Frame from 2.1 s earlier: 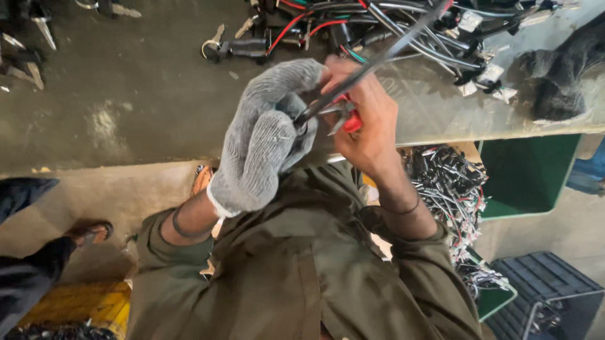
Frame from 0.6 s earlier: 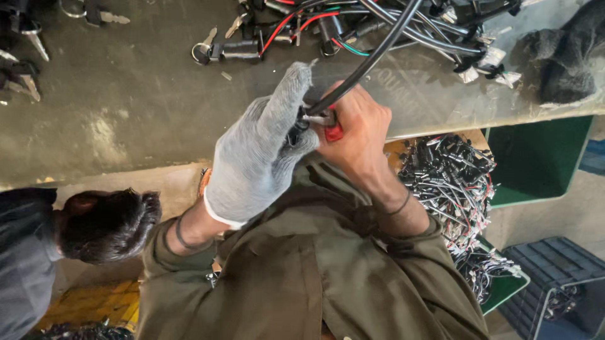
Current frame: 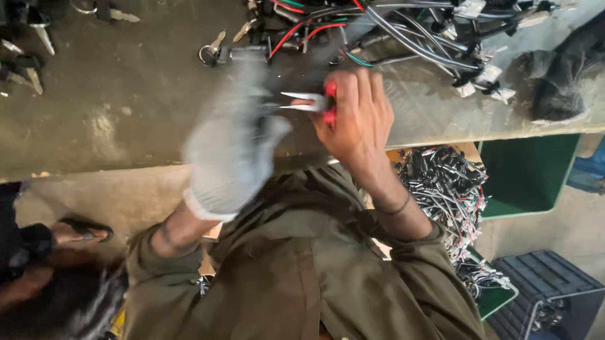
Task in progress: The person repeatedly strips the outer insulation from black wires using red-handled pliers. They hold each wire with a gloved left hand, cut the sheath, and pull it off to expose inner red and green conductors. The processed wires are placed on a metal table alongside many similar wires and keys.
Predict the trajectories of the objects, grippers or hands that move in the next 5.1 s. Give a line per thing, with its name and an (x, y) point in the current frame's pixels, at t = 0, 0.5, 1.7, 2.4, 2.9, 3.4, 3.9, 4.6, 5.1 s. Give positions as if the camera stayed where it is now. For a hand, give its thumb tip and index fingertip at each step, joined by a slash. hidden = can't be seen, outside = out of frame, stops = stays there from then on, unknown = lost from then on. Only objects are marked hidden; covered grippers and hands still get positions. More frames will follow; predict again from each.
red-handled pliers: (320, 102) (339, 92) (339, 92) (339, 92) (339, 92) (339, 92) (339, 92) (339, 92) (336, 96)
ignition switch with black cable: hidden hidden (246, 116) (410, 168) (251, 96) (241, 117) (246, 107) (274, 97) (283, 58)
left hand: (275, 123)/(242, 72) (249, 79)/(201, 12) (229, 105)/(249, 82) (369, 191)/(373, 176) (310, 102)/(300, 82) (328, 130)/(321, 96) (331, 128)/(329, 93) (317, 159)/(323, 147) (274, 105)/(288, 83)
right hand: (312, 114)/(333, 81) outside (303, 143)/(310, 131) (587, 116)/(589, 116) (324, 118)/(333, 89) (338, 118)/(339, 91) (340, 124)/(327, 115) (318, 161)/(297, 126) (312, 123)/(346, 80)

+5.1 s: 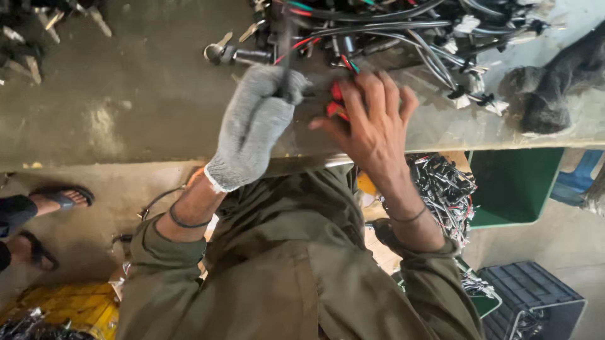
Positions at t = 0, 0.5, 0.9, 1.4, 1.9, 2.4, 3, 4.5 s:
red-handled pliers: (336, 102) (353, 114) (341, 119) (339, 139) (322, 133) (317, 124) (348, 93) (348, 93)
ignition switch with black cable: (285, 61) (354, 108) (349, 115) (349, 111) (343, 97) (335, 82) hidden hidden
ignition switch with black cable and key ring: (291, 49) (291, 49) (291, 49) (291, 49) (291, 49) (291, 49) (302, 46) (405, 218)
left hand: (275, 106)/(290, 86) (307, 151)/(327, 120) (315, 171)/(317, 97) (311, 149)/(304, 101) (305, 150)/(300, 91) (298, 132)/(288, 76) (285, 97)/(269, 33) (372, 222)/(382, 211)
right hand: (310, 127)/(345, 86) (333, 120)/(344, 104) (302, 111)/(337, 100) (326, 129)/(339, 119) (312, 133)/(322, 120) (308, 136)/(318, 109) (342, 48)/(341, 32) (568, 228)/(515, 212)

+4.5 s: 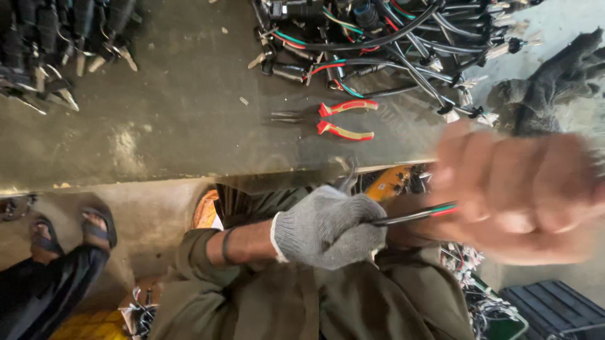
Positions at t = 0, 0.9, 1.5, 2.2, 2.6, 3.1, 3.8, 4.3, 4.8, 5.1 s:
red-handled pliers: (329, 118) (329, 118) (329, 118) (329, 118) (329, 118) (326, 122) (339, 130) (330, 142) (336, 147) (328, 154)
ignition switch with black cable and key ring: (402, 218) (246, 142) (246, 121) (273, 95) (277, 99) (278, 75) (349, 120) (341, 116) (354, 113) (350, 115)
left hand: (376, 230)/(385, 220) (314, 149)/(305, 114) (322, 145)/(316, 124) (319, 169)/(327, 134) (315, 164)/(325, 153) (279, 119)/(289, 105) (320, 162)/(322, 117) (320, 167)/(303, 109) (304, 151)/(307, 116) (308, 161)/(305, 109)
right hand: (541, 211)/(498, 203) (331, 141)/(335, 115) (333, 143)/(333, 111) (318, 155)/(304, 141) (321, 173)/(307, 139) (313, 145)/(340, 106) (315, 122)/(343, 122) (322, 151)/(324, 131) (328, 149)/(335, 133) (319, 154)/(327, 138)

